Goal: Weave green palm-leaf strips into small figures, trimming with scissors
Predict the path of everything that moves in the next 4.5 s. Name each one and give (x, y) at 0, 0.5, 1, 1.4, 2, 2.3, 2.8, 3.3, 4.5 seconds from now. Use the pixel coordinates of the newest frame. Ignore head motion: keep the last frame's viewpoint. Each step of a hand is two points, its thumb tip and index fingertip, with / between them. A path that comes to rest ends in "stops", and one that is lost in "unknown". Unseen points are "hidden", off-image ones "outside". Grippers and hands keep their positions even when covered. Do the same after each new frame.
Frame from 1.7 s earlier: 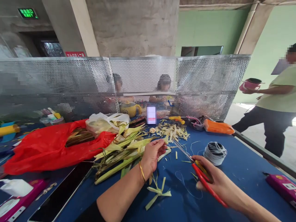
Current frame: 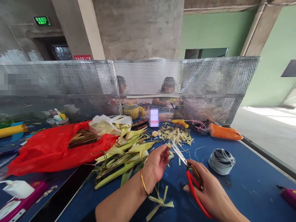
red and yellow handled scissors: (190, 168) (188, 169) (190, 169) (190, 171) (225, 195) (225, 197) (237, 198) stops
woven palm-leaf figure: (161, 204) (161, 204) (161, 204) (161, 204) (161, 204) (161, 204) (161, 204) (161, 204) (166, 179)
small palm-leaf strip: (169, 146) (169, 146) (172, 146) (172, 147) (173, 148) (179, 153) (181, 158) (179, 160) (181, 168)
left hand: (166, 146)/(167, 147) (167, 149)/(167, 149) (171, 151)/(171, 149) (172, 152)/(170, 149) (173, 148)/(170, 144) (178, 154)/(177, 148) (181, 159)/(180, 152) (182, 161)/(179, 154) (166, 177)/(166, 180)
right hand: (185, 183)/(185, 161) (186, 180)/(185, 162) (186, 180)/(185, 162) (186, 179)/(185, 165) (229, 204)/(222, 194) (235, 206)/(232, 209) (189, 176)/(188, 176) (182, 162)/(180, 161) (182, 169)/(184, 173)

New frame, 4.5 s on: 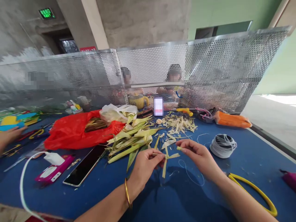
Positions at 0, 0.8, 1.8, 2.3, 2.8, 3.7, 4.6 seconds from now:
woven palm-leaf figure: (166, 157) (171, 146) (173, 149) (173, 149) (171, 146) (173, 146) (170, 148)
small palm-leaf strip: (179, 148) (173, 142) hidden hidden hidden hidden hidden
left hand: (165, 155)/(166, 158) (172, 143)/(175, 143) (173, 147)/(178, 146) (173, 147)/(176, 148) (173, 146)/(175, 148) (176, 148)/(175, 147) (172, 149)/(171, 148)
right hand: (180, 148)/(182, 153) (174, 141)/(174, 143) (174, 146)/(176, 147) (174, 146)/(176, 150) (175, 147)/(171, 150) (174, 144)/(174, 145) (174, 146)/(169, 146)

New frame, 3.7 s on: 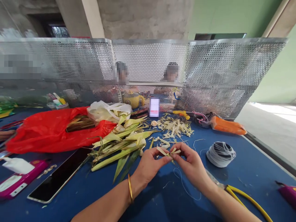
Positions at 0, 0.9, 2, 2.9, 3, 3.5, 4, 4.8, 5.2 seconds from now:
woven palm-leaf figure: (169, 154) (166, 156) (164, 156) (164, 157) (165, 158) (166, 158) (168, 156) (163, 154) (163, 155)
left hand: (173, 157)/(172, 156) (169, 158)/(167, 156) (168, 156)/(166, 156) (169, 158)/(167, 158) (168, 157)/(167, 158) (170, 158)/(168, 159) (172, 160)/(173, 162) (165, 152)/(165, 157) (166, 154)/(166, 157)
right hand: (172, 153)/(171, 154) (171, 155)/(165, 154) (170, 156)/(165, 155) (173, 157)/(165, 159) (175, 156)/(167, 158) (172, 156)/(170, 159) (170, 152)/(176, 163) (180, 167)/(177, 171) (181, 166)/(178, 166)

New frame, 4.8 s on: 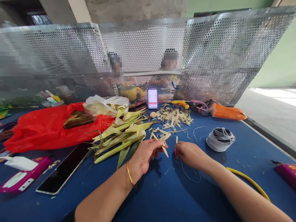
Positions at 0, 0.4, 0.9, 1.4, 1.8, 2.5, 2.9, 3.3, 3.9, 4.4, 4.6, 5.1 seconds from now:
woven palm-leaf figure: (162, 144) (163, 144) (165, 145) (168, 149) (163, 143) (170, 150) (163, 142) (169, 152) (174, 155) (161, 141) (162, 144) (176, 161)
length of thin white thread: (186, 174) (186, 174) (187, 168) (193, 168) (176, 132) (178, 135) (171, 143) hidden hidden hidden hidden hidden
left hand: (165, 142)/(165, 146) (166, 143)/(166, 146) (169, 144)/(167, 146) (172, 149)/(171, 151) (166, 142)/(165, 143) (172, 148)/(172, 147) (167, 141)/(165, 142) (177, 150)/(172, 153) (182, 158)/(177, 153) (164, 140)/(163, 140) (166, 142)/(165, 142) (183, 167)/(175, 159)
right hand: (181, 154)/(177, 158) (181, 153)/(179, 154) (179, 149)/(178, 150) (172, 150)/(173, 150) (177, 142)/(180, 145) (173, 143)/(174, 147) (174, 143)/(176, 148) (174, 145)/(171, 148) (170, 146)/(174, 152) (169, 149)/(171, 155) (171, 153)/(171, 160) (172, 145)/(176, 149)

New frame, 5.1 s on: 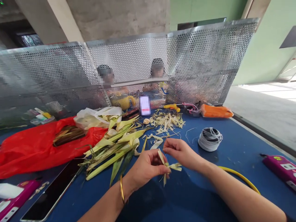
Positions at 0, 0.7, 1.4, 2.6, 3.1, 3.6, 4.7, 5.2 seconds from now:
woven palm-leaf figure: (166, 166) (154, 152) (161, 162) (161, 159) (157, 149) (155, 148) (157, 150) (158, 151)
left hand: (173, 171)/(166, 165) (158, 149)/(156, 149) (169, 166)/(164, 158) (168, 163)/(162, 158) (160, 150)/(159, 147) (157, 150)/(156, 147) (158, 153)/(159, 154) (160, 151)/(158, 150)
right hand: (162, 150)/(167, 154) (160, 156)/(157, 163) (160, 152)/(166, 155) (160, 151)/(164, 155) (158, 150)/(160, 155) (161, 155)/(161, 161) (162, 152)/(165, 159) (160, 154)/(164, 155)

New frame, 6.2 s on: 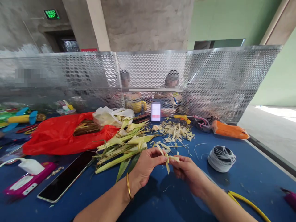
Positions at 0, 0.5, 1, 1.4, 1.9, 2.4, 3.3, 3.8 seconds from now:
woven palm-leaf figure: (167, 158) (167, 162) (166, 157) (164, 156) (169, 168) (166, 157) (168, 161) (167, 159)
left hand: (170, 158)/(167, 156) (169, 165)/(168, 164) (168, 157)/(166, 155) (167, 156)/(164, 157) (173, 169)/(171, 167) (168, 156)/(165, 156) (170, 161)/(169, 162) (169, 158)/(168, 159)
right hand: (169, 159)/(171, 164) (173, 160)/(171, 168) (169, 160)/(172, 164) (169, 159)/(172, 167) (170, 160)/(176, 166) (170, 156)/(173, 162) (169, 160)/(166, 155) (168, 157)/(170, 162)

